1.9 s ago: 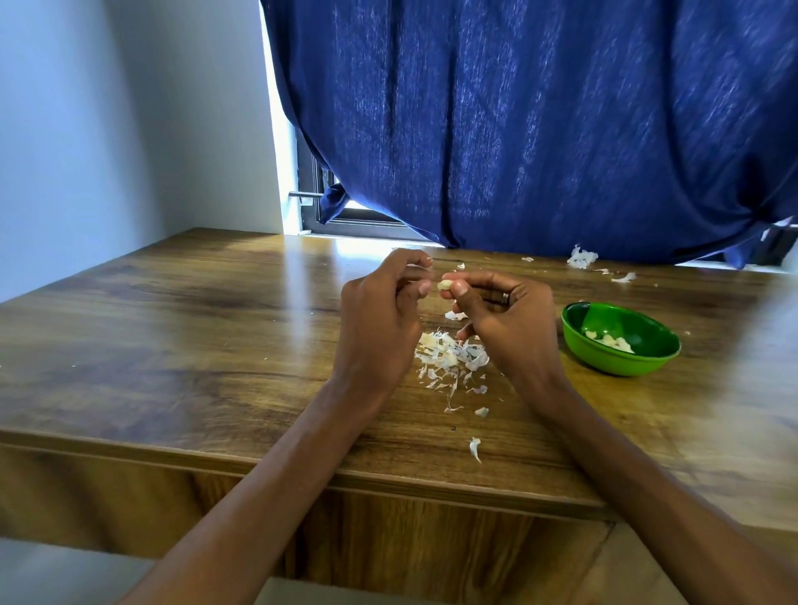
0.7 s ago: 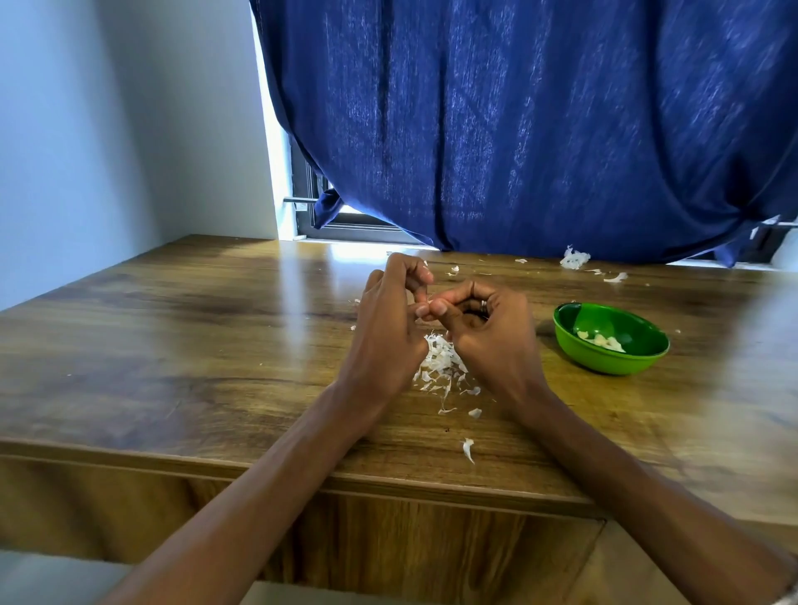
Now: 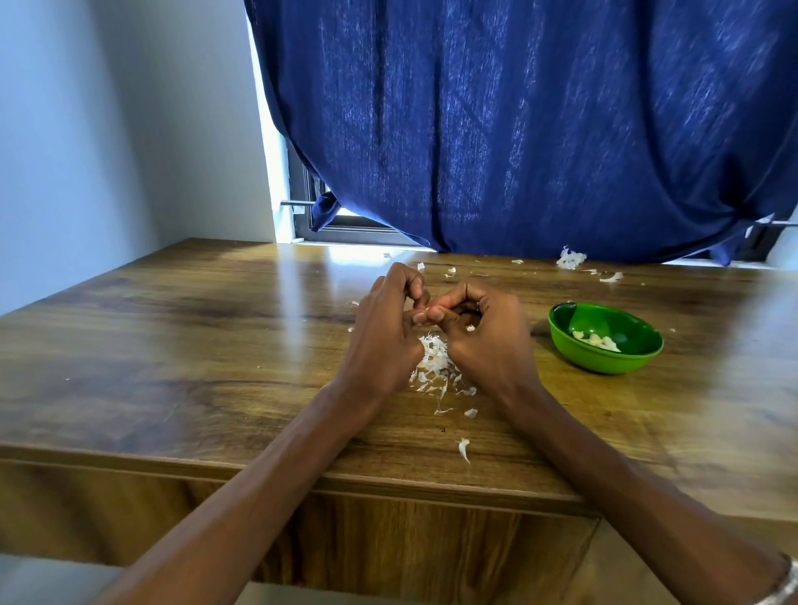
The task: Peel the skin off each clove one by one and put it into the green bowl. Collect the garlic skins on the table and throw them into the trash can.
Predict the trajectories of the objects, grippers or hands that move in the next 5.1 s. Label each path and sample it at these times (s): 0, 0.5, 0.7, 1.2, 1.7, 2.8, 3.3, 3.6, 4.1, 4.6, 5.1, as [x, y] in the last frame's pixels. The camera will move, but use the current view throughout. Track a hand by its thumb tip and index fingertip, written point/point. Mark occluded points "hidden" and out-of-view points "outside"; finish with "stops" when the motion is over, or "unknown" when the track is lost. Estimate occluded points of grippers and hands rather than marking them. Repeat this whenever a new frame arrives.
garlic clove: [423, 312] [426, 297] [423, 293] [423, 290] [428, 287] [425, 294] [523, 286] hidden hidden hidden hidden
left hand: [413, 325]/[422, 300] [407, 304]/[413, 280] [405, 301]/[409, 277] [410, 296]/[421, 280] [408, 283]/[415, 260] [423, 280]/[412, 278] [417, 285]/[422, 287] [414, 288]/[415, 295] [387, 283]/[392, 295] [371, 284]/[381, 311] [355, 257]/[361, 278]
right hand: [427, 310]/[429, 311] [427, 306]/[427, 297] [424, 303]/[427, 294] [426, 298]/[425, 285] [433, 292]/[432, 278] [427, 296]/[429, 281] [524, 283]/[528, 279] [613, 313]/[580, 307] [482, 444]/[480, 429] [450, 366]/[441, 363] [596, 259]/[583, 250]

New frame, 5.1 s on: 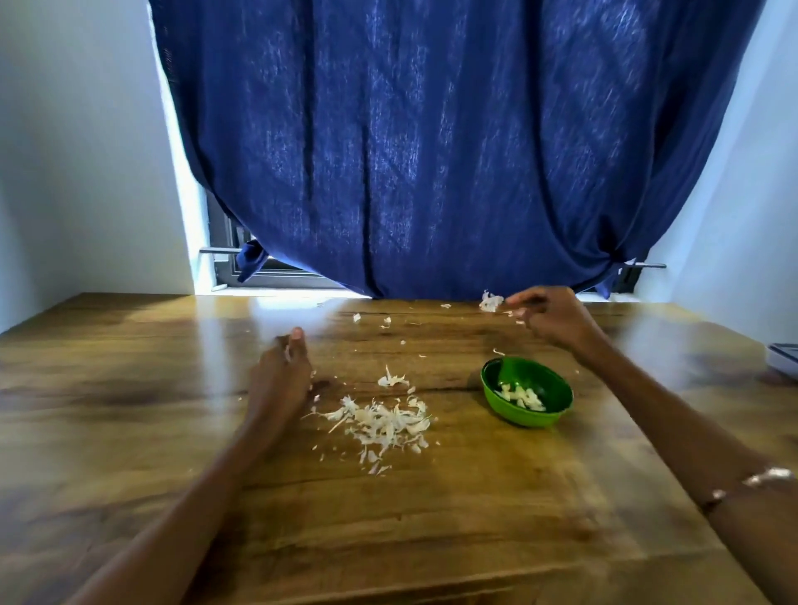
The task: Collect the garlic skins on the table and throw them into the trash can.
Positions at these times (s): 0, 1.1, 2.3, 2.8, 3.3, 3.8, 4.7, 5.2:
pile of garlic skins: [383, 425] [383, 425] [383, 425] [383, 425] [374, 417] [367, 419] [359, 404] [348, 404]
clump of garlic husk: [490, 302] [432, 307] [358, 375] [347, 376] hidden hidden hidden hidden
left hand: [295, 327]/[301, 344] [344, 283]/[349, 292] [315, 294]/[349, 323] [315, 293]/[349, 322] [315, 303]/[353, 332] [256, 330]/[286, 355] [249, 333]/[314, 336] [213, 342]/[272, 353]
right hand: [515, 317]/[505, 309] [432, 285]/[420, 294] [464, 317]/[464, 333] [349, 361]/[369, 362] [392, 345]/[395, 350] [427, 400]/[440, 376] [339, 418]/[386, 342] [331, 410]/[366, 335]

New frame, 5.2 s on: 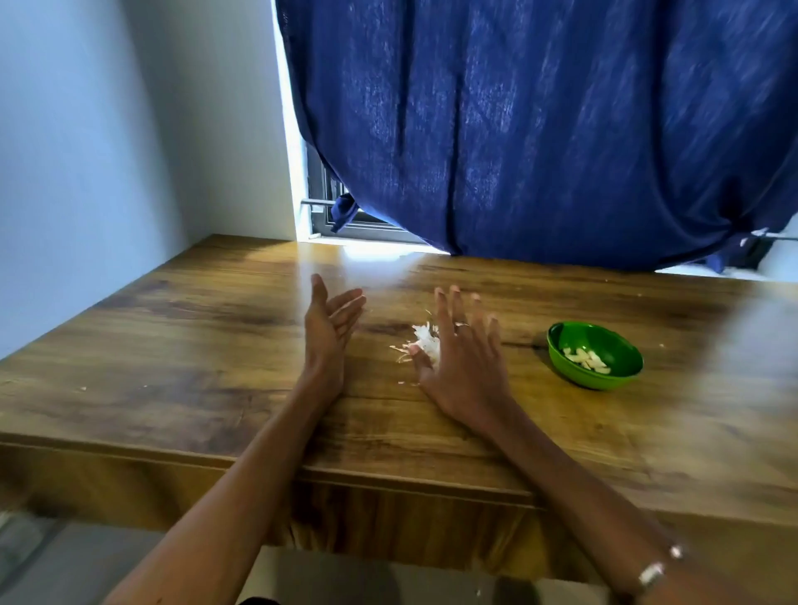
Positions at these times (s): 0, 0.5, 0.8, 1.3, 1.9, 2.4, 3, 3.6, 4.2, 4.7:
pile of garlic skins: [425, 344] [441, 357] [441, 357] [446, 357] [439, 360] [425, 350] [440, 364] [437, 354] [440, 359] [453, 347]
left hand: [318, 281]/[362, 295] [398, 288]/[420, 316] [398, 268]/[415, 285] [415, 274]/[447, 300] [395, 281]/[428, 293] [367, 278]/[409, 286] [373, 279]/[423, 304] [373, 279]/[421, 304] [371, 279]/[422, 307] [347, 293]/[409, 306]
right hand: [410, 348]/[445, 286] [454, 292]/[459, 287] [433, 281]/[420, 305] [463, 379]/[493, 320] [433, 326]/[467, 290] [396, 364]/[402, 327] [424, 349]/[416, 346] [407, 360]/[412, 348] [411, 370]/[419, 343] [434, 340]/[445, 343]

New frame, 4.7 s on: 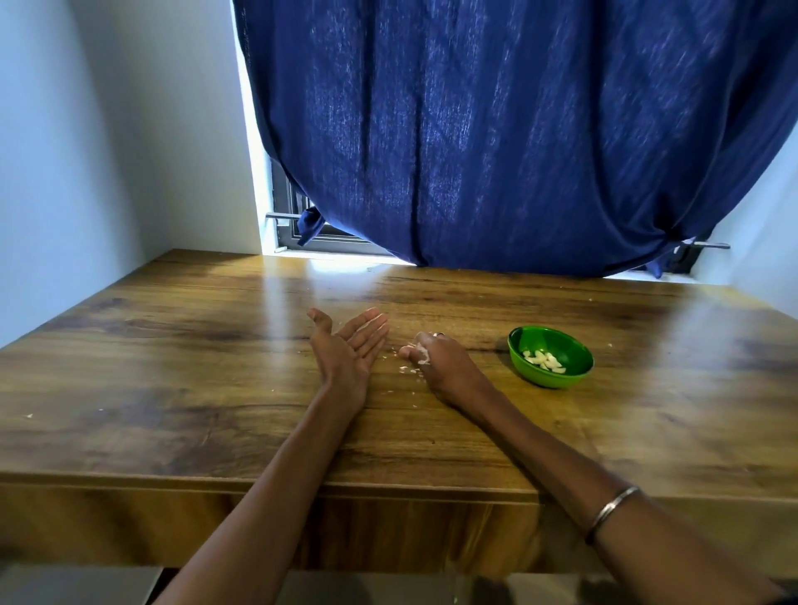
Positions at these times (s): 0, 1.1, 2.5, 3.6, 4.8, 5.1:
pile of garlic skins: [420, 355] [378, 337] [365, 341] [365, 340] [294, 330] [244, 329]
small bunch of garlic skin scraps: hidden [448, 374] [448, 374] [448, 374] [407, 370] [411, 363]
left hand: [315, 306]/[376, 317] [363, 328]/[379, 305] [360, 315]/[373, 296] [351, 319]/[360, 299] [281, 314]/[303, 286] [229, 312]/[250, 283]
right hand: [402, 349]/[413, 352] [373, 301]/[364, 312] [372, 307]/[378, 283] [359, 303]/[371, 281] [398, 319]/[395, 347] [311, 342]/[307, 331]

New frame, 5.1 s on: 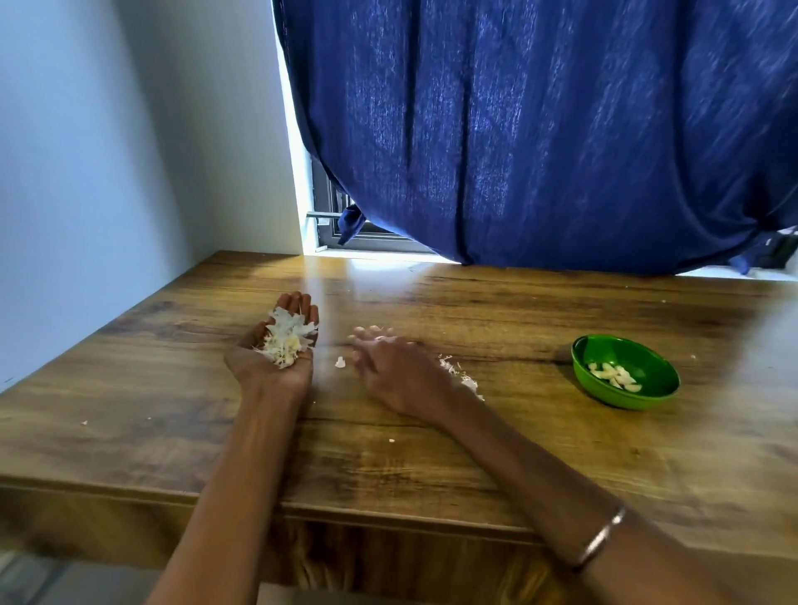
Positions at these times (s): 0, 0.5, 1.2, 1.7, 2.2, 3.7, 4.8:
pile of garlic skins: [287, 338] [318, 343] [345, 341] [353, 340] [389, 336] [391, 339] [432, 357]
small bunch of garlic skin scraps: [461, 377] [457, 378] [451, 380] [438, 380] [457, 382] [486, 396] [432, 318]
left hand: [272, 321]/[293, 289] [302, 326]/[325, 299] [330, 322]/[354, 295] [337, 321]/[363, 296] [377, 321]/[401, 299] [381, 325]/[402, 301] [420, 345]/[440, 321]
right hand: [354, 352]/[350, 339] [412, 384]/[396, 352] [436, 367]/[426, 348] [420, 383]/[433, 328] [448, 408]/[478, 336] [492, 396]/[474, 390] [432, 320]/[430, 307]

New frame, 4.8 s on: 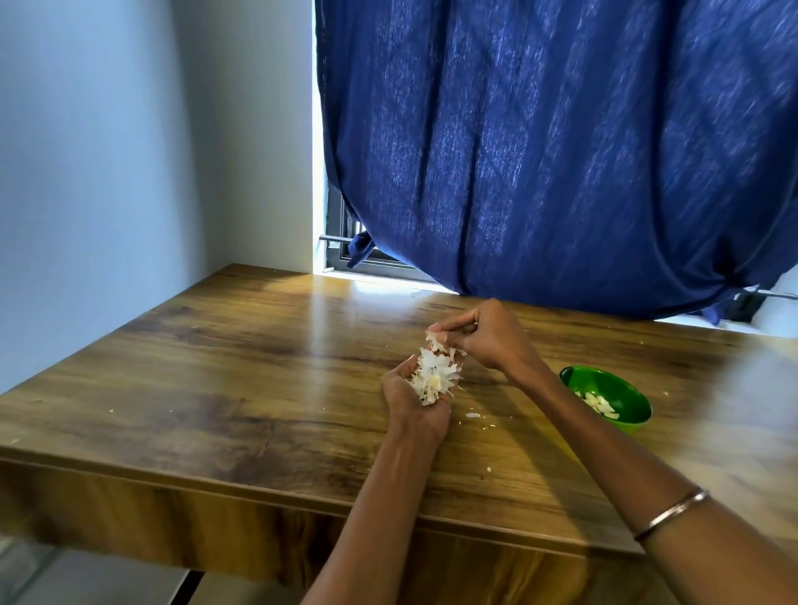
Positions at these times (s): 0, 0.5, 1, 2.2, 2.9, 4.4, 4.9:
pile of garlic skins: [434, 374] [438, 371] [435, 372] [354, 361] [388, 363] [412, 373] [418, 375]
left hand: [424, 363]/[443, 343] [429, 357]/[444, 344] [428, 358]/[445, 344] [348, 347]/[369, 331] [385, 346]/[405, 333] [407, 356]/[430, 343] [412, 359]/[434, 347]
right hand: [437, 340]/[435, 329] [450, 342]/[439, 333] [448, 337]/[435, 326] [439, 348]/[420, 343] [476, 371]/[452, 366] [475, 415]/[458, 412] [507, 423]/[474, 416]

